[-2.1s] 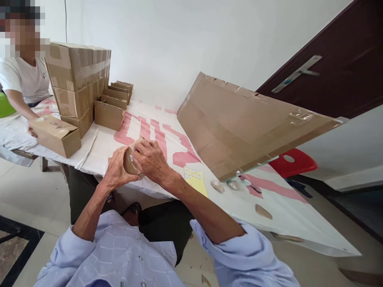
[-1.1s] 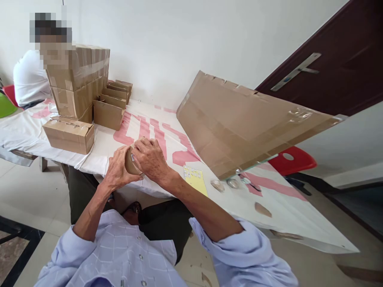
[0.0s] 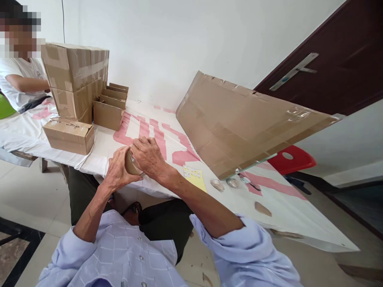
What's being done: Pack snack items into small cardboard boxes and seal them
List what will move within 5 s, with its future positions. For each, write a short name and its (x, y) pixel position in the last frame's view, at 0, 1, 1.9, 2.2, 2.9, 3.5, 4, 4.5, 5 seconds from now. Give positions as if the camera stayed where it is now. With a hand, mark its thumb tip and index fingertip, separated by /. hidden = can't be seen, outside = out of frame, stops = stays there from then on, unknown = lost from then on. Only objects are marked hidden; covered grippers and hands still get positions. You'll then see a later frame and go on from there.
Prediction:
small cardboard box: (133, 160) (133, 160) (132, 153) (125, 151) (127, 150) (128, 151) (127, 151) (127, 152) (128, 157)
small white sticker: (132, 157) (133, 157) (228, 152) (219, 170) (198, 167) (197, 168) (195, 167) hidden hidden
left hand: (140, 178)/(132, 148) (141, 177)/(133, 147) (123, 166)/(112, 141) (116, 166)/(108, 139) (117, 169)/(110, 141) (118, 169)/(110, 141) (118, 169)/(110, 141) (116, 169)/(107, 142) (115, 167)/(107, 143)
right hand: (134, 152)/(131, 152) (134, 153)/(130, 152) (232, 149)/(230, 153) (217, 171)/(216, 174) (200, 170)/(197, 171) (199, 168)/(194, 170) (197, 169)/(193, 168) (196, 170)/(191, 172) (183, 170)/(178, 167)

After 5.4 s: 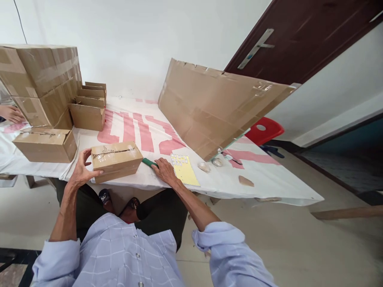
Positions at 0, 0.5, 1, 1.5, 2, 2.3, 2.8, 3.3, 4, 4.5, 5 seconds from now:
green utility knife: (150, 163) (149, 163) (158, 152) (130, 148) (132, 145) (133, 143) (141, 139) (139, 140) (157, 144) hidden hidden
left hand: (104, 172)/(92, 151) (105, 171)/(95, 154) (104, 166)/(101, 154) (108, 166)/(104, 151) (108, 166)/(104, 151) (106, 165)/(102, 151) (104, 163)/(101, 149) (103, 161)/(100, 148) (104, 161)/(102, 148) (105, 164)/(102, 150) (102, 161)/(101, 150)
right hand: (153, 165)/(153, 164) (152, 166)/(152, 166) (157, 155)/(155, 155) (131, 150)/(129, 152) unknown

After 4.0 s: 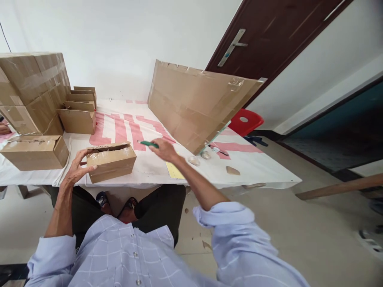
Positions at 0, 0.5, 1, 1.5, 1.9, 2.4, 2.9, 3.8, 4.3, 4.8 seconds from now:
green utility knife: (149, 144) hidden hidden hidden hidden (142, 159) (147, 161) stops
left hand: (97, 165)/(94, 152) (98, 168)/(95, 154) (95, 165)/(94, 154) (114, 164)/(111, 156) (120, 162)/(117, 155) (119, 157)/(113, 153) (119, 155)/(115, 150) (112, 163)/(109, 151) (97, 153)/(96, 151) (95, 156)/(96, 156)
right hand: (150, 147)/(150, 147) (131, 150)/(128, 149) (127, 152)/(123, 153) (126, 154)/(123, 155) (126, 153)/(124, 158) (144, 154)/(140, 156) (205, 151)/(207, 153) (195, 158)/(193, 157) (191, 158)/(191, 157) (129, 149)/(127, 146)

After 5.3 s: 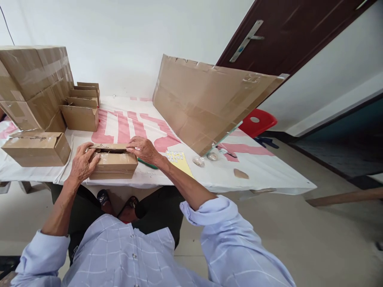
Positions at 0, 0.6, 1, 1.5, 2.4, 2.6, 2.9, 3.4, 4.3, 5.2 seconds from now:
left hand: (97, 154)/(99, 152) (98, 154)/(101, 152) (97, 153)/(100, 151) (99, 149)/(100, 145) (99, 149)/(100, 144) (99, 149)/(100, 144) (100, 150)/(99, 145) (93, 146)/(95, 141) (97, 157)/(98, 150) (95, 154)/(98, 154)
right hand: (126, 148)/(125, 152) (127, 145)/(130, 150) (130, 132)/(133, 137) (198, 140)/(193, 143) (200, 155)/(197, 155) (200, 155)/(197, 155) (198, 157)/(196, 154) (197, 159)/(199, 153) (113, 152)/(111, 157) (111, 160)/(111, 158)

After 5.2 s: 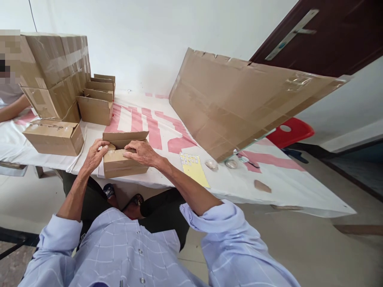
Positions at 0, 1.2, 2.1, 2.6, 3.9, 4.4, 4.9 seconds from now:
small cardboard box: (125, 157) (125, 157) (128, 157) (127, 157) (122, 145) (126, 149) (126, 149)
purple packet: hidden (124, 158) (125, 156) (124, 157) (143, 122) (126, 131) (125, 116)
left hand: (108, 146)/(110, 146) (112, 156)/(113, 145) (117, 158)/(113, 144) (114, 178)/(107, 143) (111, 153)/(102, 127) (123, 147)/(116, 125) (110, 109)/(115, 117)
right hand: (123, 154)/(123, 152) (129, 166)/(128, 168) (133, 156)/(131, 153) (134, 159)/(132, 157) (159, 110)/(153, 109) (150, 117)/(139, 119) (137, 106)/(126, 116)

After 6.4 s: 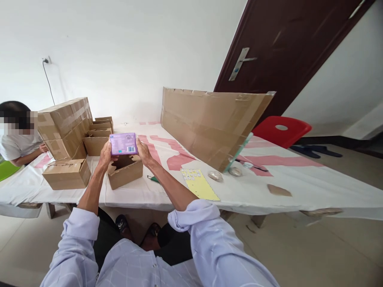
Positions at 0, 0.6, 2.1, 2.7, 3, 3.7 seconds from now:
small cardboard box: (125, 171) (125, 171) (136, 175) (133, 170) stops
purple packet: (123, 144) (125, 133) (108, 163) (105, 160) (105, 160) (102, 155)
left hand: (111, 140)/(113, 141) (105, 131)/(114, 128) (108, 168)/(106, 160) (113, 166)/(110, 161) (110, 165)/(110, 161) (108, 161)/(105, 163)
right hand: (135, 134)/(127, 143) (134, 133)/(130, 124) (154, 181)/(149, 182) (143, 176)/(143, 160) (140, 183)/(141, 164) (140, 187)/(148, 164)

